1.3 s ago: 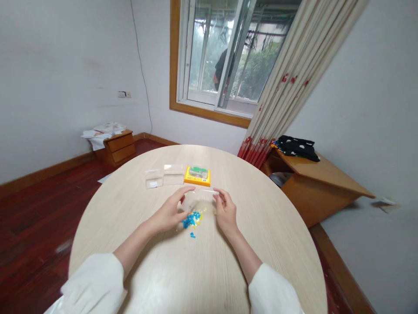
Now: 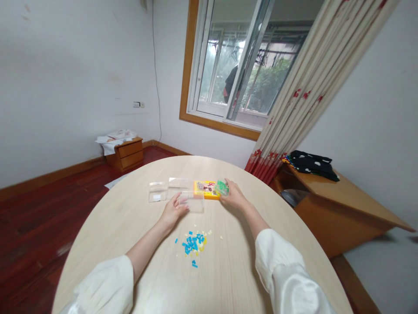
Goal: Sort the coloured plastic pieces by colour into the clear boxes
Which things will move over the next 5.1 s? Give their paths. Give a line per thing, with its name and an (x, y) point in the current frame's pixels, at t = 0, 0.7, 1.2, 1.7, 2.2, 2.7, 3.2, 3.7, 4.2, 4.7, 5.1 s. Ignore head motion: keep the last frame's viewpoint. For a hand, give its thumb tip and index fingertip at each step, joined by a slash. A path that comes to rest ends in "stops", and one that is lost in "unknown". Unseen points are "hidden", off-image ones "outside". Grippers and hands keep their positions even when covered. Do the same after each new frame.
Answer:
clear hinged plastic box: (192, 203) (199, 202) (204, 195) stops
clear hinged plastic box: (211, 190) (225, 196) (241, 208) (240, 208) (236, 209) (202, 226) (199, 236) (197, 237) (195, 235) (196, 231) (195, 242)
yellow hinged plastic case: (207, 190) (227, 199) (243, 214) stops
left hand: (188, 206)/(181, 192) (198, 206)/(189, 192) (200, 197)/(196, 188) (189, 198)/(194, 194) (209, 216)/(209, 200) (204, 233)/(207, 221) (201, 239)/(203, 229) (200, 242)/(200, 230) (196, 236)/(203, 216) (189, 245)/(200, 218) (184, 268)/(204, 240)

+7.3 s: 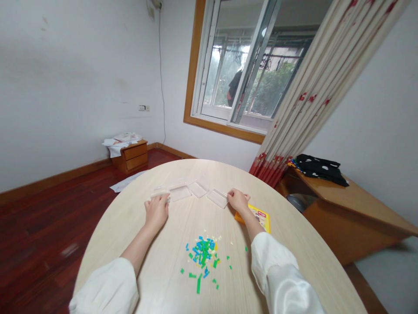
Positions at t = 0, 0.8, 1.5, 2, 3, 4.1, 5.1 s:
small clear plastic box with white label: (160, 195) (153, 193) (153, 193) (151, 193) (168, 189) stops
clear hinged plastic box: (179, 191) (171, 189) (172, 190) (186, 193) stops
clear hinged plastic box: (199, 188) (195, 187) (207, 195) stops
clear hinged plastic box: (218, 198) (221, 199) (218, 198) (217, 197) (230, 204) stops
yellow hinged plastic case: (257, 219) (257, 219) (257, 219) (257, 219) (252, 217) (228, 241) (238, 233)
left hand: (166, 203)/(169, 195) (166, 200)/(168, 197) (167, 199)/(167, 193) (165, 199)/(167, 198) (175, 198)/(176, 194) (208, 232)/(208, 224) (206, 227)/(207, 222)
right hand: (230, 195)/(228, 195) (199, 196)/(198, 198) (219, 206)/(214, 200) (221, 206)/(218, 203) (252, 230)/(254, 207) (239, 257)/(230, 238) (258, 243)/(249, 237)

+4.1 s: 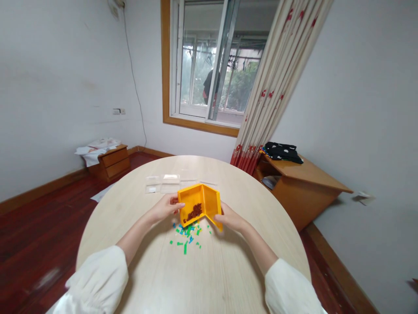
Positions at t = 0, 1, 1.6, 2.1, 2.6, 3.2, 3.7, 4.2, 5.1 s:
yellow hinged plastic case: (201, 206) (209, 200) (222, 201) (246, 202) stops
left hand: (188, 205)/(189, 202) (186, 201)/(187, 199) (212, 213)/(208, 214) (169, 203)/(166, 207) (145, 198)/(143, 201) (132, 188)/(132, 190) (136, 177)/(135, 180) (143, 187)/(141, 193) unknown
right hand: (212, 218)/(206, 207) (227, 208)/(221, 205) (230, 202)/(228, 201) (252, 200)/(250, 201) (256, 205)/(257, 209) (259, 212)/(257, 213) (252, 210)/(248, 211) (247, 209)/(243, 208) (243, 206)/(239, 204)

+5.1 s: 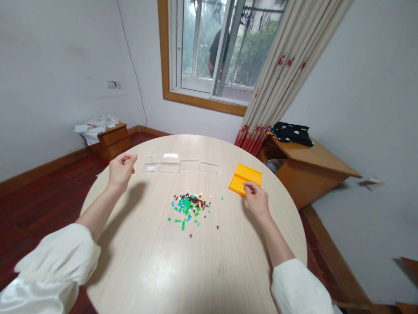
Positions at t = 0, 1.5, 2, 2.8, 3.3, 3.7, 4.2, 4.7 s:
pile of small coloured plastic pieces: (189, 206) (194, 205) (193, 197) (193, 202) (194, 200) (190, 200) stops
right hand: (245, 188)/(241, 186) (196, 210)/(194, 196) (200, 201)/(195, 195) (198, 206)/(196, 194) (196, 203)/(191, 191) (199, 209)/(202, 192) (196, 201)/(194, 187) (201, 195)/(202, 185)

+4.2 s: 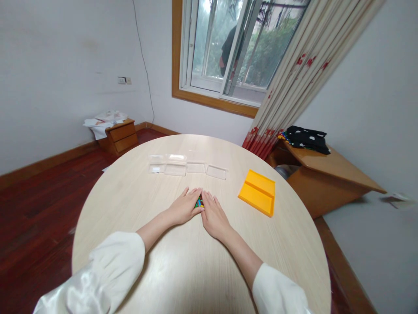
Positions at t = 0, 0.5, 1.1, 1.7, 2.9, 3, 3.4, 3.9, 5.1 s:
small clear plastic box with white label: (156, 165) (156, 165) (156, 165) (156, 165) (156, 164) (155, 163) (154, 167) (158, 178) (160, 174)
clear hinged plastic box: (175, 166) (175, 166) (175, 166) (175, 166) (176, 163) (176, 162) (174, 166) (179, 172) (181, 172)
clear hinged plastic box: (196, 167) (196, 167) (196, 167) (196, 167) (197, 165) (197, 166) (203, 172) (204, 179) (205, 177)
clear hinged plastic box: (216, 172) (216, 172) (216, 172) (216, 172) (219, 170) (218, 170) (223, 176) (226, 184) (228, 184)
left hand: (204, 209)/(204, 191) (190, 196)/(193, 186) (196, 206)/(200, 203) (192, 200)/(194, 189) (172, 176)/(172, 167) (171, 175)/(172, 167) (171, 174)/(169, 173) (170, 185)/(178, 179) (172, 183)/(180, 179)
right hand: (202, 209)/(201, 193) (208, 204)/(210, 192) (204, 206)/(203, 204) (193, 218)/(196, 196) (206, 177)/(205, 168) (206, 177)/(205, 170) (210, 179)/(210, 180) (215, 189)/(211, 184) (225, 191)/(224, 179)

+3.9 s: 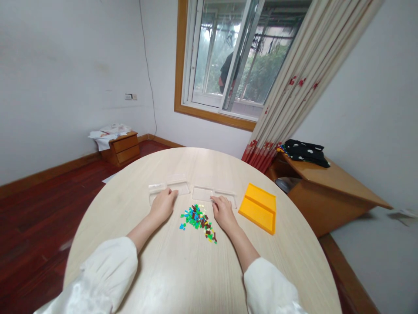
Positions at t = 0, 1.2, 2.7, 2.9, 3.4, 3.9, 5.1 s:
pile of small coloured plastic pieces: (197, 219) (197, 219) (202, 221) (199, 223) (199, 237) (193, 238) (196, 247)
left hand: (170, 199)/(177, 193) (171, 197)/(179, 193) (202, 208)/(205, 204) (201, 206)/(204, 203) (195, 209)/(195, 211) (195, 212)/(199, 205) (184, 234)/(192, 234)
right hand: (215, 203)/(211, 198) (225, 206)/(223, 194) (198, 223)/(203, 203) (204, 214)/(204, 202) (212, 211)/(204, 208) (196, 229)/(188, 221) (202, 226)/(194, 225)

